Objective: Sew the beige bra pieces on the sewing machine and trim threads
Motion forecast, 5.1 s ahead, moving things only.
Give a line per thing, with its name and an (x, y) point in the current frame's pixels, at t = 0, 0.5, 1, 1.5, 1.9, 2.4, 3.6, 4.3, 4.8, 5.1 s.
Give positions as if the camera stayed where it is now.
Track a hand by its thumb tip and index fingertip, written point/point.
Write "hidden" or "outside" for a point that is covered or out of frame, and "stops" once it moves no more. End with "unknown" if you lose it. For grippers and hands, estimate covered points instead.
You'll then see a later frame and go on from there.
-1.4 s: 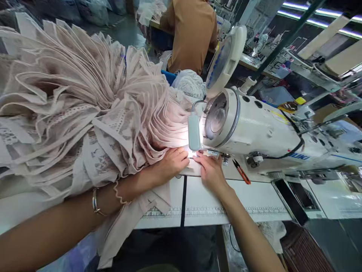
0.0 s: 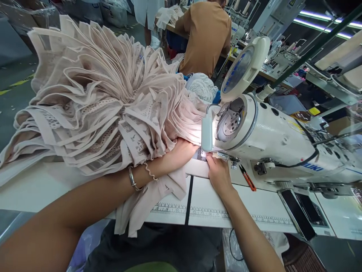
beige lace bra piece: hidden hidden (171, 153) (173, 149) (173, 149) (176, 150) (174, 157) (178, 158) (177, 158) (171, 160)
left hand: (193, 144)/(196, 146) (189, 153)/(189, 159) (195, 165)/(191, 171) (192, 160)/(189, 167) (191, 162)/(189, 169) (189, 163)/(194, 165) (191, 168)/(197, 165) (194, 173)/(204, 168) (195, 170)/(200, 171) (193, 166)/(192, 171)
right hand: (215, 165)/(204, 156) (214, 166)/(202, 155) (214, 166)/(202, 153) (215, 167)/(201, 153) (209, 163)/(201, 153) (234, 158)/(230, 156) (216, 165)/(212, 163) (208, 164)/(205, 165) (204, 171)/(200, 162) (207, 166)/(201, 160)

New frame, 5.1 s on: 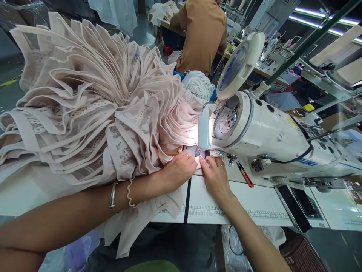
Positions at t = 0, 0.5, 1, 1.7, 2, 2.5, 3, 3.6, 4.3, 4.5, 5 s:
beige lace bra piece: (169, 159) (174, 155) (173, 154) (172, 153) (170, 153) (167, 145) (167, 146) (172, 148) stops
left hand: (191, 164)/(190, 170) (197, 168)/(202, 163) (195, 166)/(201, 162) (195, 163)/(200, 160) (194, 161)/(196, 160) (199, 153)/(203, 153) (193, 156)/(193, 157) (192, 160)/(196, 164) (194, 160)/(192, 164) stops
right hand: (205, 164)/(199, 158) (211, 164)/(200, 154) (211, 165)/(200, 155) (212, 164)/(199, 153) (211, 163)/(199, 153) (207, 161)/(199, 158) (202, 162)/(198, 158) (205, 162)/(201, 162) (204, 162)/(201, 165) (205, 163)/(201, 163) (207, 168)/(197, 164)

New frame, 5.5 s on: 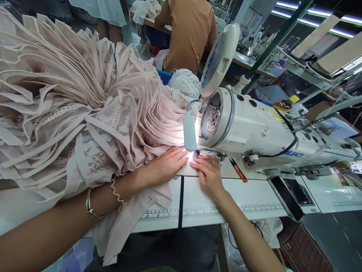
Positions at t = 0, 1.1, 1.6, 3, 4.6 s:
beige lace bra piece: (159, 150) (160, 145) (163, 149) (168, 134) (165, 135)
left hand: (180, 162)/(186, 164) (182, 156)/(181, 160) (178, 156)/(178, 160) (182, 150)/(186, 150) (174, 159)/(178, 164)
right hand: (201, 166)/(190, 166) (203, 164)/(191, 155) (204, 157)/(195, 148) (205, 163)/(194, 151) (188, 170)/(182, 163)

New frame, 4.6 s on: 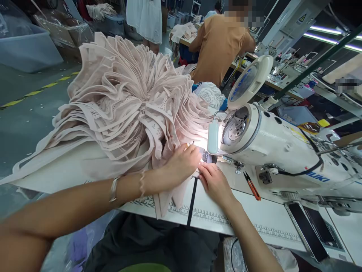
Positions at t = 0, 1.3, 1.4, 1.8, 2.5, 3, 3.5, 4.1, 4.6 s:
beige lace bra piece: (174, 149) (177, 144) (177, 147) (177, 159) (181, 158) (182, 159) (176, 156) (180, 158) (180, 157)
right hand: (203, 173)/(197, 165) (230, 169)/(227, 168) (222, 172)/(218, 172) (218, 172)/(213, 170) (210, 169)/(209, 169) (210, 169)/(208, 169) (210, 168)/(206, 164) (217, 169)/(207, 159) (217, 168)/(207, 158)

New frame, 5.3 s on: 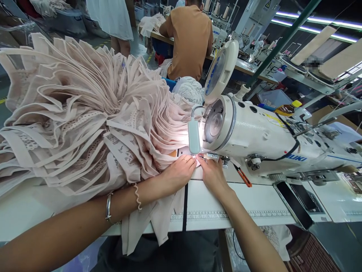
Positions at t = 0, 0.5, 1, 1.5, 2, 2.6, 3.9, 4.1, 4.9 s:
beige lace bra piece: (166, 160) (160, 154) (163, 154) (164, 153) (165, 155) (165, 156) (164, 154) stops
left hand: (192, 168)/(196, 164) (187, 159)/(189, 165) (189, 160)/(193, 164) (189, 162)/(190, 165) (189, 165)/(191, 168) (189, 165)/(187, 169) (185, 165)/(190, 168) (184, 165)/(191, 167) (187, 162)/(194, 162)
right hand: (207, 166)/(195, 156) (206, 165)/(194, 160) (197, 166)/(195, 161) (204, 166)/(196, 160) (198, 168)/(197, 170) (201, 166)/(198, 169) (206, 170)/(194, 169) (206, 170)/(195, 169) (204, 170)/(194, 165)

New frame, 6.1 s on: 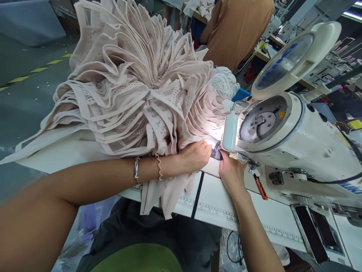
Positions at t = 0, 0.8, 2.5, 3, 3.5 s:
beige lace bra piece: (191, 138) (194, 134) (200, 119) (201, 127) (201, 127)
beige lace bra piece: hidden hidden (188, 168) (183, 159) (190, 151)
left hand: (203, 151)/(203, 155) (207, 148)/(209, 151) (212, 133)/(216, 134) (169, 206)/(167, 202) (167, 191)/(163, 191)
right hand: (226, 159)/(218, 150) (225, 163)/(215, 152) (216, 156)/(214, 148) (195, 177)/(192, 170) (195, 177)/(195, 178)

